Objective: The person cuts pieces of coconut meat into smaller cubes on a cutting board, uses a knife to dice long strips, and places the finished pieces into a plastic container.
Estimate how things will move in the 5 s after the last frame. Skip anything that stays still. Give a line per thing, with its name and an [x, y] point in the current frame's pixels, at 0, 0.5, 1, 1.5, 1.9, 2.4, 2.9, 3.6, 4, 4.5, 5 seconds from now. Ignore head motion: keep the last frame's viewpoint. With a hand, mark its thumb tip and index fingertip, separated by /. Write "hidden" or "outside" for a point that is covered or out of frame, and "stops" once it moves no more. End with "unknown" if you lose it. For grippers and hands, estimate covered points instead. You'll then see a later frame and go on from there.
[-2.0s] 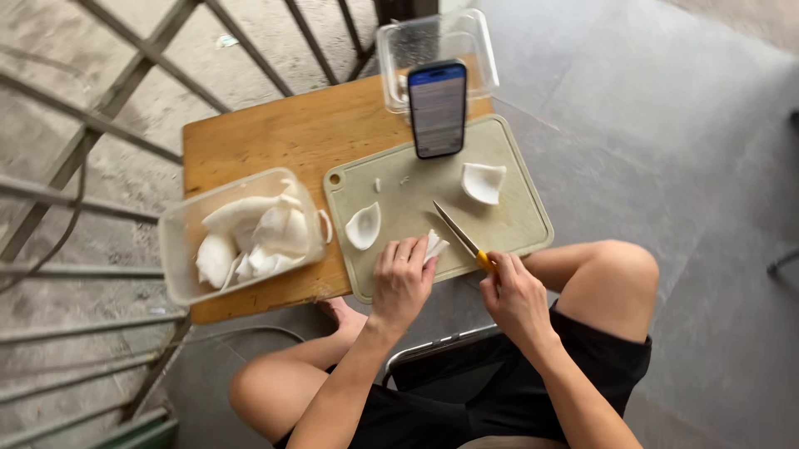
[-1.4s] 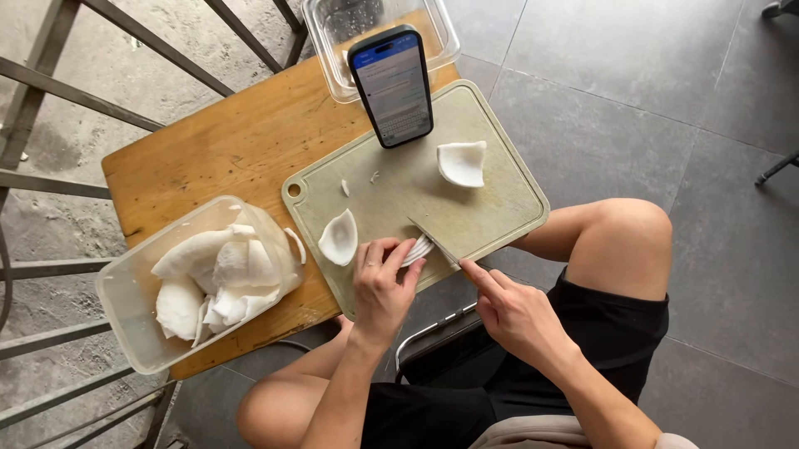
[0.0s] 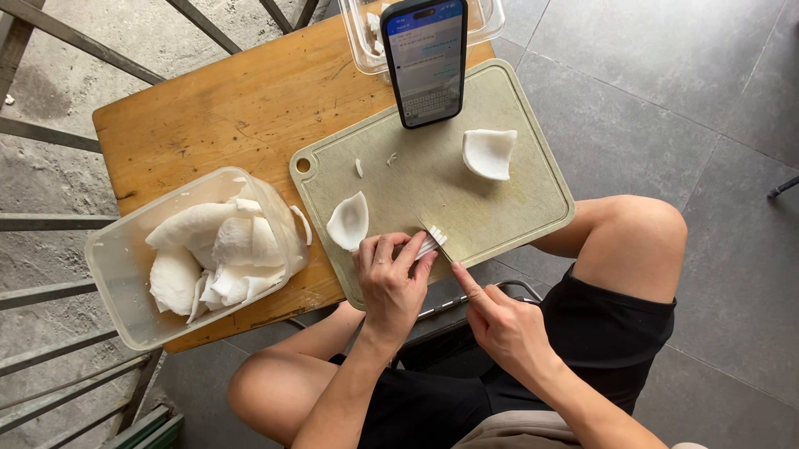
yellow-handled knife: [448, 257] [443, 261] [441, 261] [441, 260] [433, 265] [442, 253] [440, 265] [427, 269] [445, 272] [464, 293] [492, 264]
bunch of coconut strips: [427, 243] [422, 246] [421, 246] [418, 248] [415, 250] [415, 252] [417, 248] [415, 248] [428, 238] [430, 237] [442, 232]
left hand: [432, 250]/[425, 235] [424, 255]/[416, 241] [421, 251]/[415, 240] [422, 263]/[405, 238] [414, 256]/[405, 243] [421, 259]/[407, 243] [421, 266]/[404, 240] [412, 259]/[402, 249] [413, 251]/[407, 237] [417, 256]/[432, 253] [482, 238]/[432, 216]
right hand: [478, 297]/[457, 266] [474, 301]/[453, 271] [473, 301]/[450, 273] [472, 300]/[450, 269] [468, 303]/[442, 274] [470, 296]/[450, 264] [469, 302]/[447, 274] [460, 308]/[436, 279] [475, 308]/[450, 276] [511, 332]/[480, 305] [504, 302]/[497, 267]

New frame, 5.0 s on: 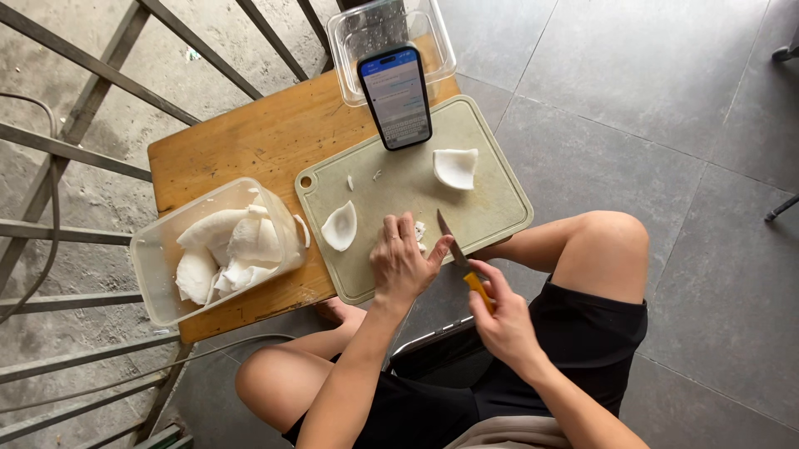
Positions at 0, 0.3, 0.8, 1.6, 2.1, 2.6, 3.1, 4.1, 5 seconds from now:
yellow-handled knife: [462, 262] [455, 260] [453, 260] [435, 284] [426, 293] [420, 160] [480, 70] [442, 252] [448, 247]
left hand: [450, 237]/[410, 221] [420, 253]/[370, 236] [446, 237]/[405, 221] [423, 229]/[414, 229] [413, 221]/[408, 224] [392, 57]/[385, 66] [366, 41]/[360, 39] [230, 237]/[224, 232] [193, 237]/[192, 250]
right hand: [473, 295]/[466, 265] [467, 292]/[461, 267] [467, 294]/[460, 268] [431, 304]/[430, 278] [419, 306]/[420, 290] [412, 178]/[410, 154] [491, 106]/[480, 82] [438, 280]/[430, 276] [442, 278]/[436, 271]

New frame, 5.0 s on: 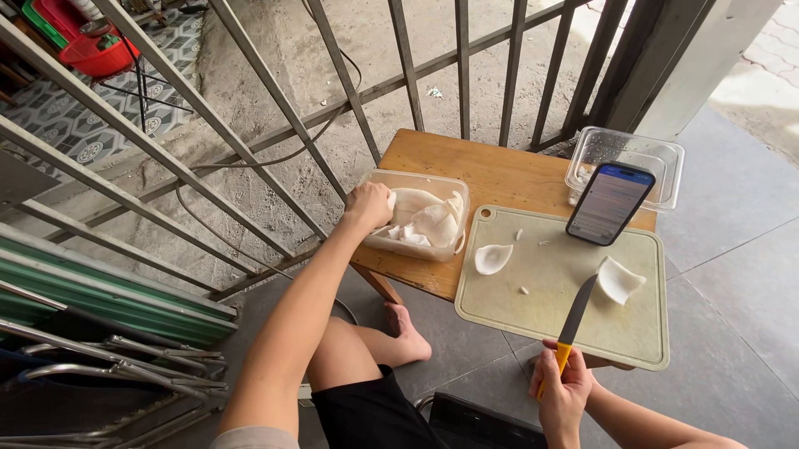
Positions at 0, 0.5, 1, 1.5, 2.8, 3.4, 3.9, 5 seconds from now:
yellow-handled knife: [569, 332] [560, 337] [555, 334] [564, 337] [592, 342] [581, 329] [581, 323] [612, 350]
curved coconut meat piece: hidden hidden hidden [386, 205] [571, 296] [574, 298] [563, 304] [545, 301]
left hand: [393, 197]/[383, 204] [435, 212]/[416, 200] [403, 214]/[389, 216] [371, 173]/[376, 179] [565, 313]/[574, 305] [569, 318]/[576, 306] [564, 324]/[570, 310] [541, 318]/[546, 312]
right hand: [548, 352]/[545, 343] [541, 356]/[537, 347] [534, 353]/[532, 345] [546, 356]/[542, 346] [584, 363]/[600, 339] [582, 361]/[587, 328] [582, 354]/[583, 325] [606, 380]/[616, 362]

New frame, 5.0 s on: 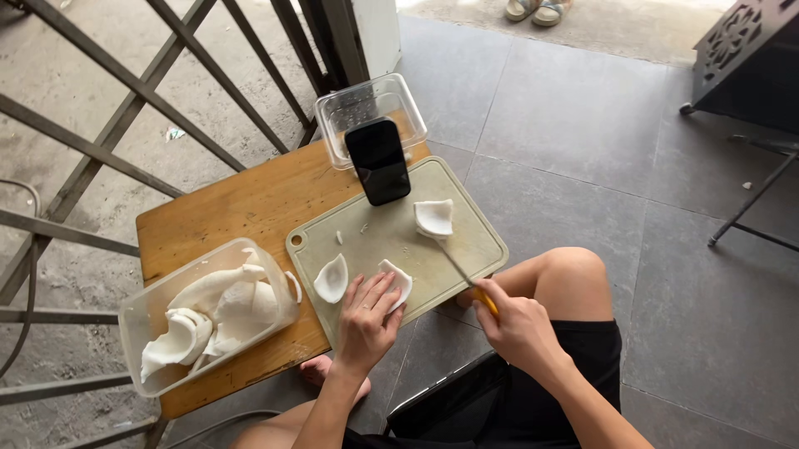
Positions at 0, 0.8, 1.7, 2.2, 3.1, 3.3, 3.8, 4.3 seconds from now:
yellow-handled knife: [466, 278] [427, 293] [409, 285] [438, 297] [414, 296] [404, 289] [430, 299] [421, 304]
right hand: [479, 306]/[475, 285] [449, 326]/[438, 295] [439, 322]/[422, 288] [456, 326]/[445, 298] [441, 333]/[420, 297] [428, 326]/[412, 291] [455, 331]/[439, 298] [443, 337]/[426, 304]

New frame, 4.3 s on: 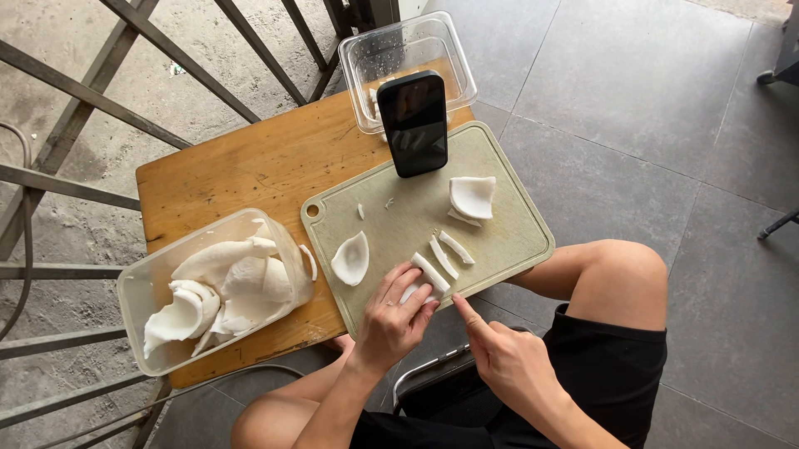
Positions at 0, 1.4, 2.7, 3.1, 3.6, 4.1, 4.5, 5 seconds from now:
yellow-handled knife: [451, 294] [446, 294] [427, 177] [418, 193] [423, 213] [393, 205] [421, 208] [422, 213]
left hand: [435, 299]/[428, 289] [427, 296]/[422, 279] [429, 295]/[418, 281] [426, 293]/[419, 281] [431, 290]/[422, 277] [431, 280]/[421, 269] stops
right hand: [473, 333]/[457, 296] [468, 334]/[452, 298] [434, 183]/[434, 180] [431, 199]/[438, 200] [426, 194]/[449, 198] [401, 186]/[411, 186] [423, 193]/[438, 194] [441, 210]/[437, 206]

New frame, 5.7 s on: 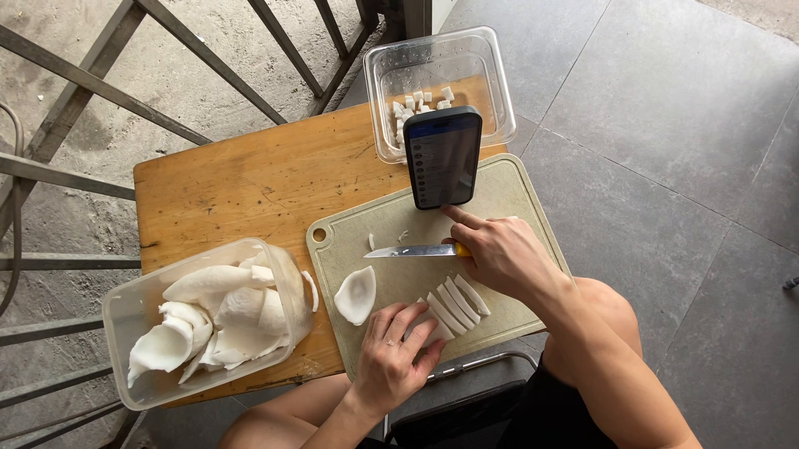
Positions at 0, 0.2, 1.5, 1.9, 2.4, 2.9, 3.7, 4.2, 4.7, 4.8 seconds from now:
yellow-handled knife: [438, 251] [439, 250] [434, 251] [435, 254] [436, 244] [429, 247] [422, 256] [430, 248] stops
right hand: [461, 253]/[457, 244] [461, 251]/[458, 246] [440, 227]/[453, 235] [443, 232]/[454, 242] [446, 222]/[461, 233] [443, 233]/[452, 235] [430, 248]/[449, 249] [439, 237]/[457, 242] stops

